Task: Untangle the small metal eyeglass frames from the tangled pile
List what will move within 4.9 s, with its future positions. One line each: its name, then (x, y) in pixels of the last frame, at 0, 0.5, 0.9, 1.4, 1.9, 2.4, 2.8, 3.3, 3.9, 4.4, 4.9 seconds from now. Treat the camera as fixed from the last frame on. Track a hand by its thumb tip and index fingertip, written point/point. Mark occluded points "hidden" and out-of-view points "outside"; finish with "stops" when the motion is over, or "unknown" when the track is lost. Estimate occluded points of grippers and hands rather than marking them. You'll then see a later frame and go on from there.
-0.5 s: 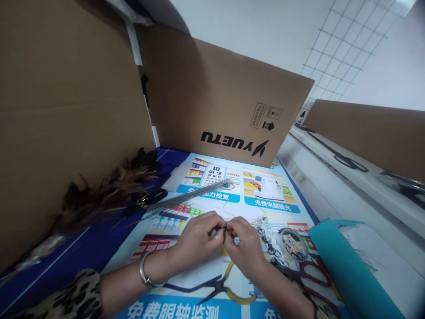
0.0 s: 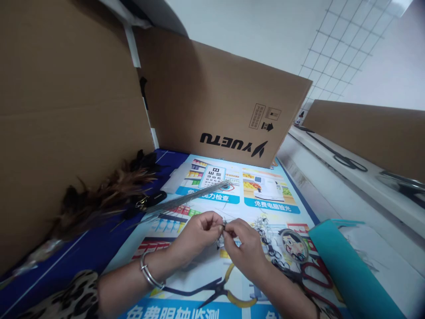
left hand: (223, 227)/(221, 229) (219, 231)/(221, 234) (224, 230)/(222, 232) (225, 230)/(223, 231) (225, 225)/(226, 228) (225, 224)/(226, 230) (226, 228)/(225, 230) (222, 233)/(224, 230) (216, 233)/(218, 236) (217, 230)/(223, 227) (220, 227)/(220, 234)
right hand: (229, 232)/(224, 234) (230, 233)/(225, 236) (233, 236)/(228, 240) (233, 232)/(228, 237) (231, 233)/(222, 229) (232, 229)/(224, 230) (234, 228)/(229, 232) (233, 229)/(229, 231) (252, 216)/(249, 218) (239, 228)/(235, 229) (238, 230)/(234, 233)

